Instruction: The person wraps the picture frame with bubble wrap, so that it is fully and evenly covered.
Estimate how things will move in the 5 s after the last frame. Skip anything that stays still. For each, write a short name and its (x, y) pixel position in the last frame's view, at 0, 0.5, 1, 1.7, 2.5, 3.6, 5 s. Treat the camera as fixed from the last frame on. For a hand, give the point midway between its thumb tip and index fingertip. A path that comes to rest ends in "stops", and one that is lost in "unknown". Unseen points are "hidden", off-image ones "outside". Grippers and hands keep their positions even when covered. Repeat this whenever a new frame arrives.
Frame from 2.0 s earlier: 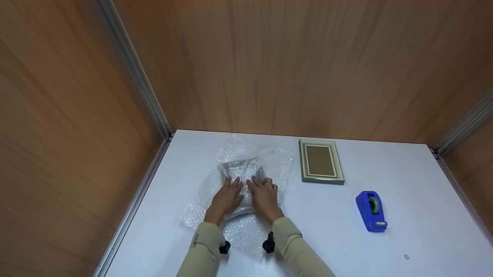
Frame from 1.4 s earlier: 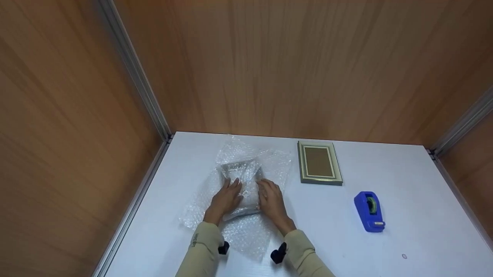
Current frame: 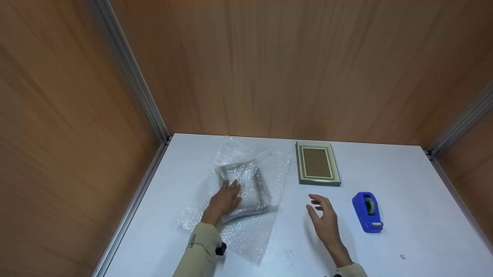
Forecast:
right hand: (304, 200) (334, 203) (369, 210) (373, 218) (372, 218) (372, 220) (377, 233)

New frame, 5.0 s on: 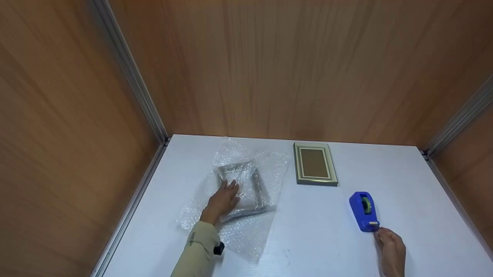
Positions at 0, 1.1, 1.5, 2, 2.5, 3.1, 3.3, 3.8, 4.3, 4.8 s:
piece of clear tape: hidden hidden hidden (377, 231) (384, 237) (327, 202) (313, 196) (284, 193) (257, 191) (242, 188)
right hand: (373, 232) (374, 235) (374, 234) (375, 234) (377, 229) (322, 200) (307, 195) (273, 191) (248, 191) (235, 188)

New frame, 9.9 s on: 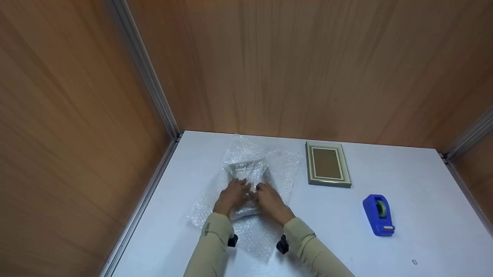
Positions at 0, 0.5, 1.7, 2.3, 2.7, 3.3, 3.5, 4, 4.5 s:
left hand: (247, 191) (246, 191) (245, 191) (244, 187) (234, 179) (225, 189) (226, 189) (226, 189) (230, 189)
right hand: (249, 195) (249, 198) (250, 198) (259, 193) (266, 187) (271, 188) (270, 189) (269, 188) (273, 189)

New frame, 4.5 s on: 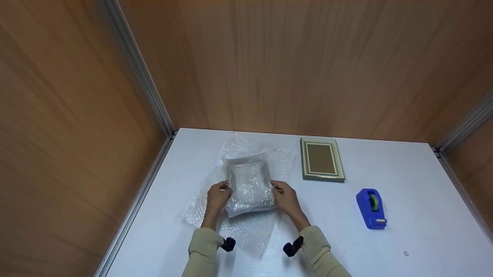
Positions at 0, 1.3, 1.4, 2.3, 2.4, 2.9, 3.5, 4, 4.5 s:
bubble-wrapped picture frame: (249, 185) (284, 199) (287, 201) (308, 215) (309, 215) (319, 218) stops
left hand: (225, 186) (258, 197) (261, 199) (284, 212) (285, 212) (294, 215) stops
right hand: (268, 185) (305, 200) (308, 203) (331, 221) (333, 222) (342, 226) (347, 228) stops

